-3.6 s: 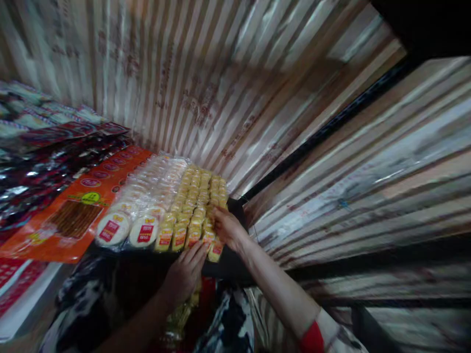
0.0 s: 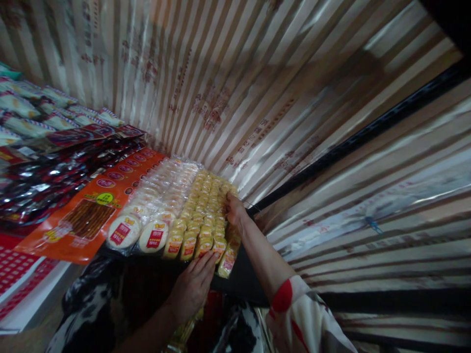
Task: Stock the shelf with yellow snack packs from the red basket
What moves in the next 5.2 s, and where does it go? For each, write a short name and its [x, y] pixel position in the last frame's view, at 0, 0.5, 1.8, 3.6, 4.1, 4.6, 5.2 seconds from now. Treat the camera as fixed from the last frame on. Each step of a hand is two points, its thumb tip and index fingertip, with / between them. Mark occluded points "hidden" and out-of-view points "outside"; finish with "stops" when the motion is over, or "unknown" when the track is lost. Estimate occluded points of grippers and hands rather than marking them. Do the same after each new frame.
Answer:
row of yellow snack packs: [233, 225] [233, 225] [233, 227] hidden hidden [233, 227] [235, 215]

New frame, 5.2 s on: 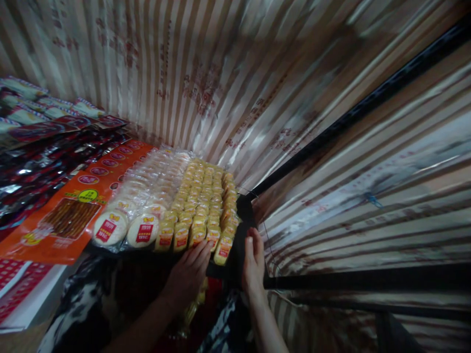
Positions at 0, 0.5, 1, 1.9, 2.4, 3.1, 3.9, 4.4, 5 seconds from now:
yellow snack pack with red label: [223, 251] [222, 244] [224, 242] [223, 239] [220, 237] stops
row of yellow snack packs: [230, 205] [230, 205] [230, 205] [230, 205] [230, 205] [230, 205] [227, 200] [225, 199] [224, 197]
left hand: [202, 266]/[212, 251] [199, 266]/[210, 252] [200, 266]/[209, 253] [199, 268]/[208, 256] [202, 271]/[210, 259] [212, 265]/[221, 250] stops
right hand: [248, 237]/[252, 228] [223, 243]/[230, 228] [223, 242]/[227, 229] [221, 246]/[225, 231] [219, 244]/[224, 234] [245, 234]/[238, 225] [247, 214]/[236, 206] [238, 203]/[227, 195] [243, 195]/[229, 187]

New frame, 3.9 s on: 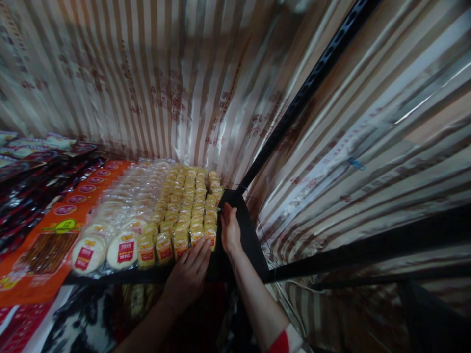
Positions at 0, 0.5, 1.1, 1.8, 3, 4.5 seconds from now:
right hand: [236, 209]/[226, 203] [225, 200]/[213, 195] [229, 190]/[215, 186] [225, 180]/[210, 179] [220, 173]/[208, 173] unknown

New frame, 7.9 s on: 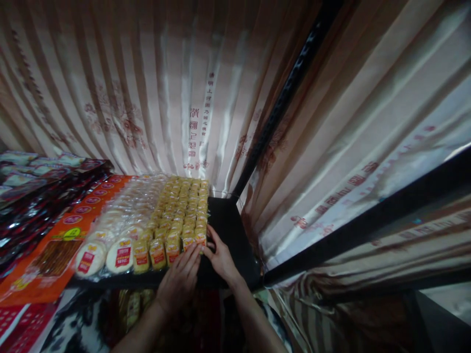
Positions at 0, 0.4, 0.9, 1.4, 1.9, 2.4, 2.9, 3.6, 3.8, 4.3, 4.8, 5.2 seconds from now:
left hand: [197, 270]/[202, 255] [196, 270]/[201, 256] [201, 255]/[207, 240] [209, 209]/[207, 201] [207, 201]/[205, 194] [210, 228]/[216, 221] [186, 301]/[199, 290] [182, 291]/[192, 277] [171, 295]/[181, 277] [171, 283]/[178, 261] [156, 289]/[160, 264] [156, 287]/[161, 260]
right hand: [202, 245]/[206, 224] [202, 244]/[205, 224] [201, 244]/[206, 224] [201, 244]/[206, 223] [202, 244]/[208, 228] [204, 243]/[207, 233] [202, 245]/[206, 246] [204, 243]/[208, 244] [203, 244]/[208, 245] [202, 244]/[206, 246] [202, 246]/[209, 247] [197, 249]/[205, 248]

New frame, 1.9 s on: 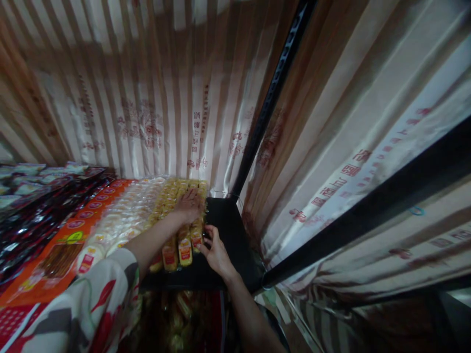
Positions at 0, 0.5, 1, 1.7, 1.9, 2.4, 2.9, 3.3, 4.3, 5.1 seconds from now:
left hand: [203, 203]/[201, 196] [203, 229]/[210, 222] [180, 303]/[194, 293] [177, 293]/[188, 280] [165, 298]/[176, 280] [166, 285]/[174, 263] [150, 291]/[155, 267] [151, 289]/[156, 262] [132, 310]/[146, 295] [159, 337]/[170, 331]
right hand: [198, 246]/[204, 230] [201, 245]/[204, 235] [199, 247]/[203, 247] [201, 245]/[205, 246] [200, 246]/[205, 247] [199, 245]/[203, 248] [197, 248]/[205, 249] [193, 251]/[201, 250] [198, 256]/[202, 258] unknown

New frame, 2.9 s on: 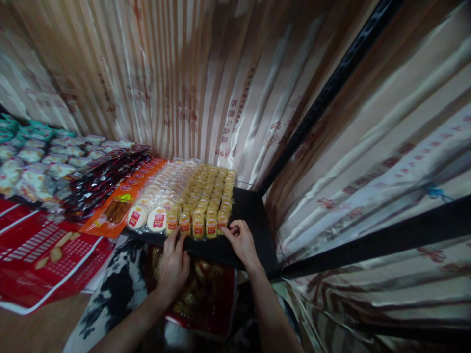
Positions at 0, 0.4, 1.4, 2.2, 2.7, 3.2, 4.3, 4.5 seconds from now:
yellow snack pack with red label: hidden hidden hidden hidden hidden [192, 282] [226, 236] [224, 231]
left hand: [182, 251]/[187, 233] [182, 249]/[188, 230] [168, 261]/[177, 253] [181, 289]/[189, 288] [179, 279]/[186, 268] unknown

